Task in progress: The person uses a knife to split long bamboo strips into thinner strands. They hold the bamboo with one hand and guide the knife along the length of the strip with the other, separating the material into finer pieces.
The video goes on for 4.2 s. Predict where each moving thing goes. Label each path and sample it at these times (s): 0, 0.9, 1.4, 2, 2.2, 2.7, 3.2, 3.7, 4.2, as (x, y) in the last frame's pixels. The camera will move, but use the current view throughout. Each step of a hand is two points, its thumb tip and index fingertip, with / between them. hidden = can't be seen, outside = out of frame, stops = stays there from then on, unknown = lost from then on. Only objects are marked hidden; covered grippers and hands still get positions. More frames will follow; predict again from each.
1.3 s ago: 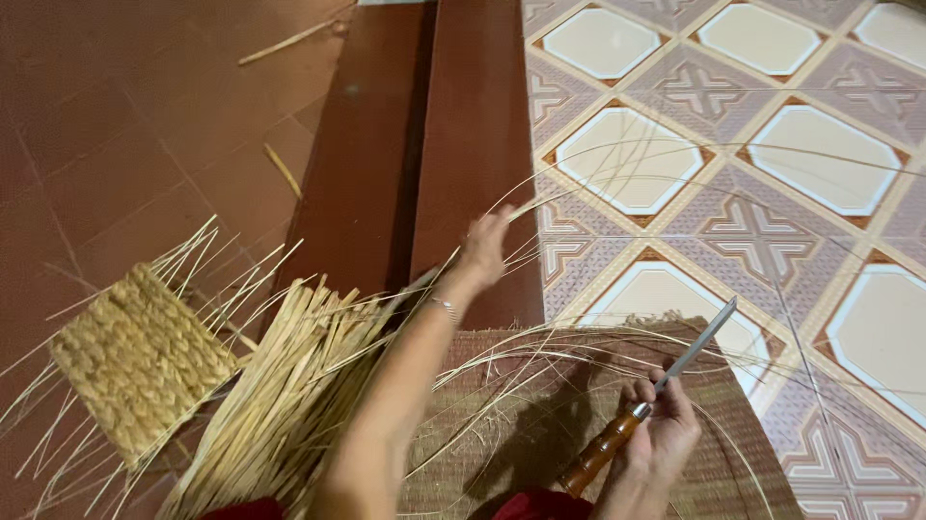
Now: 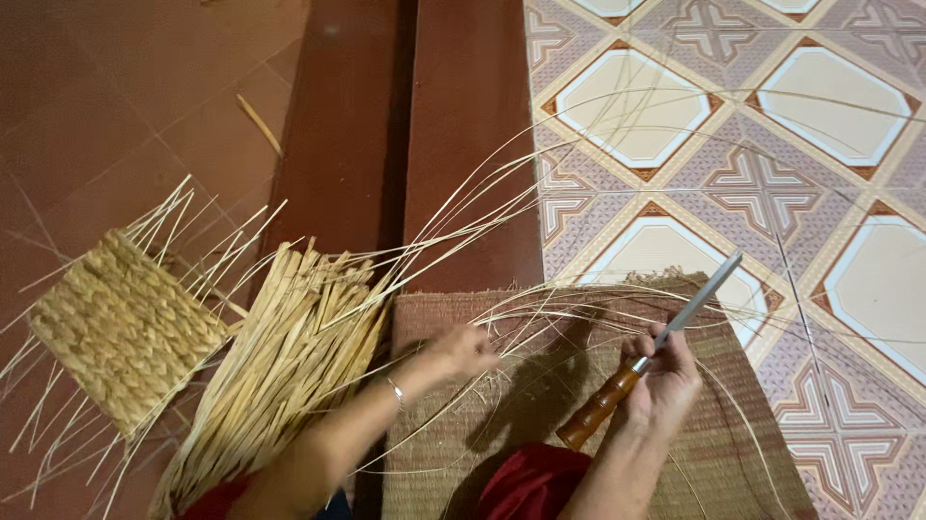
knife with wooden handle: (647, 357) (663, 380) (389, 441) (546, 392) (459, 426) (345, 461) (341, 467) (387, 453) (414, 435)
long thin bamboo strip: (538, 318) (554, 325) (409, 362) (290, 371) (321, 356) (374, 407) (367, 408) (347, 425) (338, 417)
left hand: (488, 354)/(470, 358) (466, 343)/(470, 350) (338, 401)/(350, 389) (178, 426)/(198, 422) (230, 421)/(251, 418) (277, 444)/(292, 452) (304, 431)/(306, 433) (275, 454)/(280, 457) (219, 453)/(227, 453)
right hand: (676, 329)/(671, 324) (688, 367)/(693, 332) (390, 427)/(385, 367) (552, 381)/(561, 326) (450, 416)/(441, 369) (343, 444)/(340, 419) (339, 445)/(333, 426) (386, 427)/(386, 410) (421, 405)/(420, 391)

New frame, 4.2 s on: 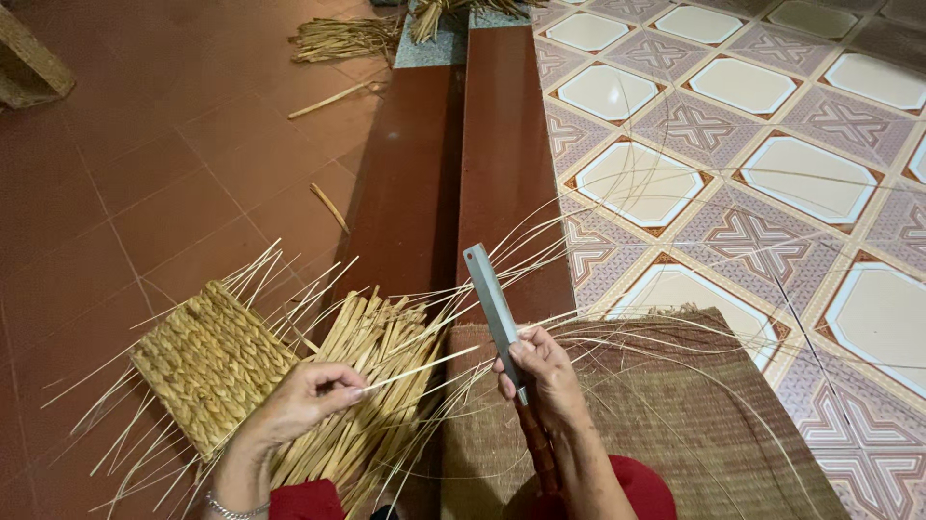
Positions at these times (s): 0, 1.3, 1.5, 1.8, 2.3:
knife with wooden handle: (512, 368) (490, 380) (495, 375) (497, 372) (522, 365)
left hand: (360, 396)/(361, 401) (413, 388)/(406, 398) (394, 393)/(385, 403) (367, 398)/(353, 409) (363, 391)/(357, 398)
right hand: (517, 343)/(513, 337) (489, 354)/(488, 351) (497, 351)/(496, 348) (501, 348)/(501, 346) (530, 335)/(530, 328)

